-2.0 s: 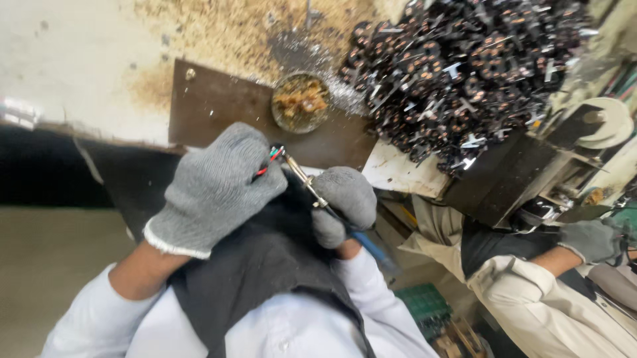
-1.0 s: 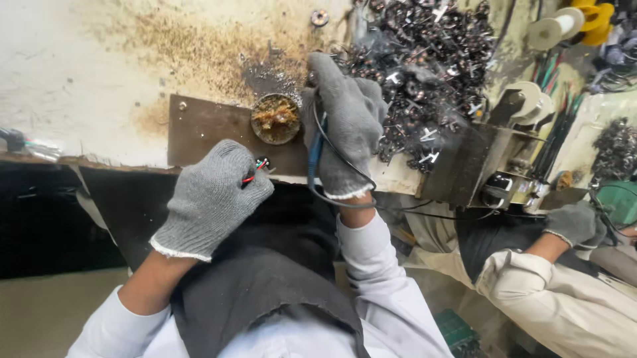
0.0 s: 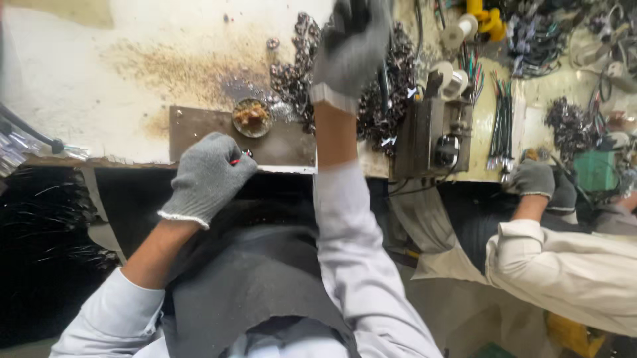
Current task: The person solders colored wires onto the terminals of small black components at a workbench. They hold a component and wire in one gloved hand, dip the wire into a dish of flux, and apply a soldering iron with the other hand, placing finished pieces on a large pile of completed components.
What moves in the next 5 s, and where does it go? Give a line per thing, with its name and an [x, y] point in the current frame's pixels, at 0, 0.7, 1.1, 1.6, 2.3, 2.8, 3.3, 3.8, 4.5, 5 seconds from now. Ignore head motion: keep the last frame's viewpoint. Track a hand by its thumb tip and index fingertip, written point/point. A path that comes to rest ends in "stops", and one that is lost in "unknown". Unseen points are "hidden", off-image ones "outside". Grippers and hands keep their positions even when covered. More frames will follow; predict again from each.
blue-handled soldering iron: [382, 55] [302, 114] [300, 161] [283, 170] [279, 178] [284, 177] [282, 166] [282, 164] [290, 163] [285, 168]
colored wire cable with black component attached: [239, 159] [239, 172] [241, 174] [240, 181] [310, 52] hidden hidden hidden hidden hidden
left hand: [251, 160]/[234, 163] [250, 173]/[232, 174] [252, 175]/[234, 176] [247, 183]/[232, 182] [268, 63]/[274, 45] [397, 30]/[398, 35] [430, 211]/[449, 206] [303, 226]/[304, 223] [297, 227]/[301, 219] [385, 221]/[374, 210]
right hand: outside [292, 106]/[288, 92] [294, 148]/[292, 137] [271, 152]/[275, 135] [275, 168]/[270, 151] [274, 164]/[274, 144] [301, 166]/[308, 147] [274, 157]/[267, 140] [272, 149]/[271, 140] [268, 155]/[268, 144]

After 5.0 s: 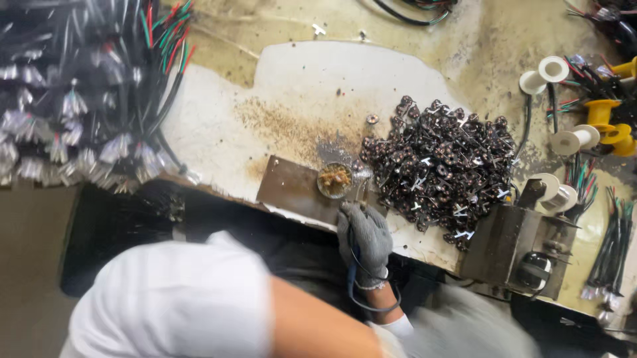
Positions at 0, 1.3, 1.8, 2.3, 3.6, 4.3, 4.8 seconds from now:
blue-handled soldering iron: [355, 234] [414, 269] [387, 231] [474, 267] [375, 248] [377, 250] [372, 243]
cable with red, green and black wires: hidden hidden hidden [332, 250] [326, 251] [327, 236] [307, 204]
left hand: [459, 355]/[448, 335] [134, 24]/[125, 21] [206, 113]/[211, 90] [324, 258]/[323, 256] [325, 256]/[329, 244] [325, 240]/[325, 233] [316, 199]/[311, 198]
right hand: [343, 216]/[347, 208] [377, 233]/[392, 223] [373, 225]/[384, 205] [426, 252]/[430, 243] [340, 259]/[369, 223] [345, 255]/[380, 227] [354, 229]/[367, 218]

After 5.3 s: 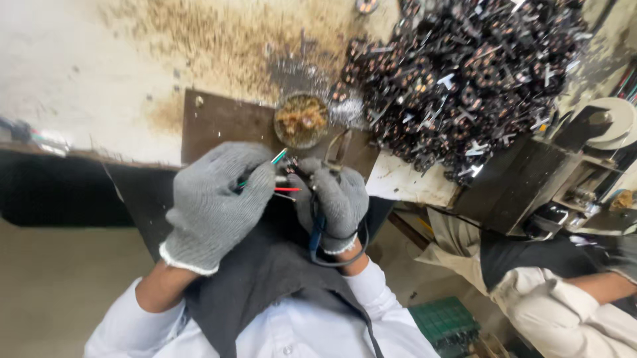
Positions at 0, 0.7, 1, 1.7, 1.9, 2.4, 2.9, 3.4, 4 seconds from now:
blue-handled soldering iron: [322, 194] [352, 226] [344, 232] [341, 221] [360, 217] [343, 226] [344, 223] [348, 217] [355, 206]
cable with red, green and black wires: [261, 174] [269, 190] [271, 191] [272, 185] [275, 184] [274, 189] [274, 186] [275, 184] [274, 175]
left hand: [267, 165]/[265, 158] [285, 189]/[277, 179] [286, 195]/[278, 180] [286, 191]/[275, 179] [289, 190]/[276, 180] [287, 190]/[275, 184] [290, 193]/[275, 184] [292, 190]/[275, 178] [288, 177]/[273, 165]
right hand: [300, 177]/[308, 166] [327, 223]/[331, 203] [319, 221]/[324, 211] [320, 219]/[324, 199] [336, 213]/[330, 197] [319, 222]/[320, 200] [327, 220]/[329, 200] [324, 211]/[325, 198] [324, 202]/[326, 186]

